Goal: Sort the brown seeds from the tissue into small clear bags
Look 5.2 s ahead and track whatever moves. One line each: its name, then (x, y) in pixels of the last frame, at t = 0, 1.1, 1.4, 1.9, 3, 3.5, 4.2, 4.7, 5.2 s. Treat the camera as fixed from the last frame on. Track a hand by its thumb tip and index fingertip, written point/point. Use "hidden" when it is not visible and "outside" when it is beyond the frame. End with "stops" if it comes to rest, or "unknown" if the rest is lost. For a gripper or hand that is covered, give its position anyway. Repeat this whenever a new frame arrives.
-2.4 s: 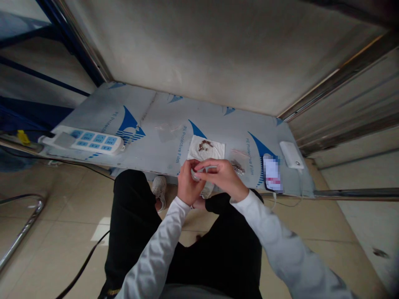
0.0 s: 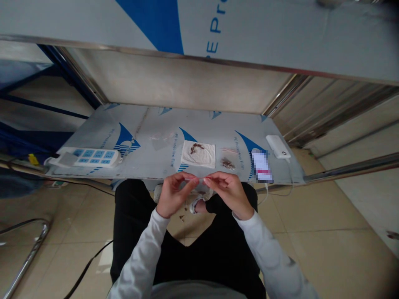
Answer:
small clear zip bag: (201, 188) (201, 188) (201, 188) (200, 187) (201, 191) (204, 190) (231, 157) hidden hidden
small clear zip bag: hidden hidden hidden hidden hidden hidden (158, 144) (183, 167) (187, 185)
left hand: (198, 181)/(197, 179) (198, 183)/(197, 182) (197, 185)/(197, 182) (193, 182)/(193, 182) (200, 185)/(200, 184) (201, 183)/(206, 186) (161, 150)/(161, 149) (182, 186)/(183, 177) (187, 182)/(187, 180)
right hand: (206, 182)/(205, 180) (204, 184)/(203, 182) (204, 183)/(204, 184) (206, 182)/(206, 183) (206, 184)/(201, 184) (212, 184)/(207, 184) (239, 150)/(242, 148) (187, 168)/(185, 166) (188, 189)/(187, 179)

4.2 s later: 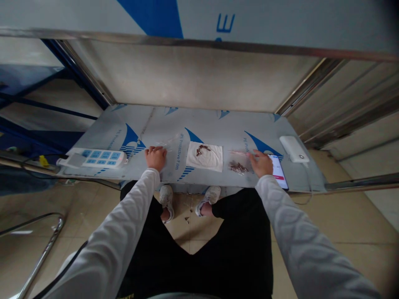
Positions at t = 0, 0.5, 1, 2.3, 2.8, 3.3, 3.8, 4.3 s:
small clear zip bag: (163, 146) (188, 173) (192, 193) (176, 192) (179, 203) (184, 184) (189, 185) (185, 185)
pinch of brown seeds: (205, 147) (205, 147) (205, 147) (205, 147) (203, 148) (199, 149) (188, 180) hidden
left hand: (166, 152)/(166, 151) (186, 193)/(187, 184) (192, 190)/(192, 187) (189, 192)/(182, 189) (191, 204)/(185, 198) (192, 184)/(187, 177) (199, 186)/(195, 178) (192, 185)/(188, 179)
right hand: (249, 154)/(253, 151) (192, 175)/(190, 172) (193, 199)/(191, 187) (207, 154)/(205, 153) (204, 150)/(202, 149) (197, 151)/(197, 147) (190, 184)/(184, 179) (196, 164)/(194, 161)

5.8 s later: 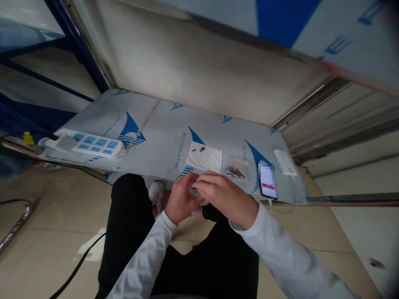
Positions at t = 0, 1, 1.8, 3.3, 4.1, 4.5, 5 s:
small clear zip bag: (195, 193) (213, 207) (211, 206) (224, 188) (243, 165) hidden hidden
small clear zip bag: hidden hidden hidden hidden (175, 145) (202, 181) (207, 192)
left hand: (202, 191)/(200, 185) (206, 204)/(204, 201) (205, 203)/(204, 201) (210, 179)/(209, 188) (181, 141)/(177, 141) (201, 191)/(196, 185) (191, 189)/(191, 183)
right hand: (199, 194)/(192, 194) (219, 213)/(220, 197) (220, 205)/(218, 204) (237, 183)/(234, 183) (246, 162)/(244, 159) (204, 177)/(201, 176) (212, 193)/(215, 187)

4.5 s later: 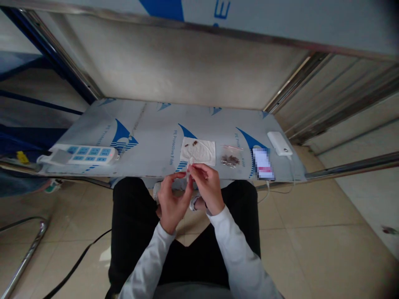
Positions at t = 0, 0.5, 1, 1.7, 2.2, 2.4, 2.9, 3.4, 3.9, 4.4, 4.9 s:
small clear zip bag: (189, 172) (193, 181) (198, 196) (189, 199) (172, 200) (170, 200) (170, 201) (178, 183) (172, 184) (167, 184) (180, 187)
brown seed piece: (195, 143) (195, 143) (195, 143) (195, 143) (195, 143) (193, 143) (194, 143) (182, 160) hidden hidden hidden
left hand: (189, 181)/(184, 177) (180, 181)/(180, 176) (193, 197)/(190, 200) (196, 206)/(194, 188) (184, 201)/(171, 192) (181, 199)/(169, 191) (181, 198)/(170, 191) (185, 182)/(176, 172) (190, 183)/(184, 174) (173, 182)/(164, 176) (190, 192)/(182, 179)
right hand: (189, 167)/(188, 167) (197, 181)/(202, 176) (202, 198)/(198, 192) (187, 204)/(183, 203) (196, 144)/(191, 144) (195, 144)/(191, 144) (192, 145)/(190, 144) (182, 160)/(181, 157) (182, 183)/(177, 183) (184, 145)/(182, 146) (179, 196)/(178, 197)

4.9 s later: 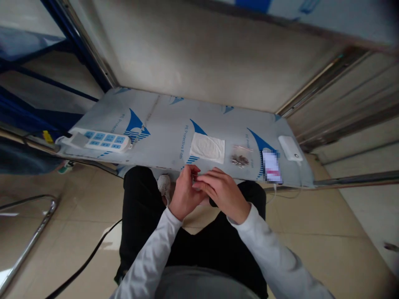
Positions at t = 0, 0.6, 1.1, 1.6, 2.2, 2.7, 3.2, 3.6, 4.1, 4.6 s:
small clear zip bag: (195, 180) (220, 221) (223, 237) (217, 240) (220, 257) (222, 268) (223, 259) (220, 254) (220, 252) (219, 258)
left hand: (203, 186)/(197, 173) (214, 212)/(210, 207) (216, 225)/(210, 219) (209, 225)/(206, 214) (220, 242)/(215, 235) (214, 246)/(216, 246) (216, 239)/(215, 235) (216, 243)/(216, 242) (212, 239)/(210, 224) (214, 246)/(212, 239)
right hand: (195, 188)/(194, 189) (229, 222)/(225, 223) (241, 228)/(228, 229) (235, 232)/(226, 224) (225, 242)/(222, 238) (228, 247)/(220, 241) (232, 239)/(226, 243) (223, 238)/(215, 235) (223, 234)/(219, 234) (222, 239)/(220, 240)

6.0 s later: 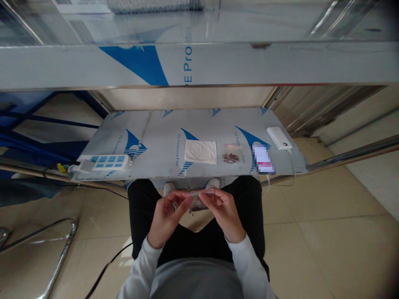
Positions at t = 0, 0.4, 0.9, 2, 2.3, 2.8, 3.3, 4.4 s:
small clear zip bag: (196, 199) (195, 198) (195, 197) (196, 212) (206, 203) (233, 151) hidden hidden
stack of clear bags of seeds: (231, 154) (231, 154) (231, 154) (231, 154) (231, 154) (231, 154) (231, 153) (156, 147)
left hand: (189, 200)/(190, 199) (189, 197)/(188, 196) (187, 195)/(187, 195) (195, 203)/(195, 203) (199, 202)/(201, 198) (162, 225)/(162, 214) (157, 229)/(156, 217) (154, 226)/(155, 217)
right hand: (200, 196)/(198, 195) (200, 194)/(199, 193) (202, 193)/(201, 194) (198, 201)/(198, 201) (208, 195)/(207, 196) (232, 148)/(233, 146) (229, 147)/(231, 146) (158, 144)/(161, 143)

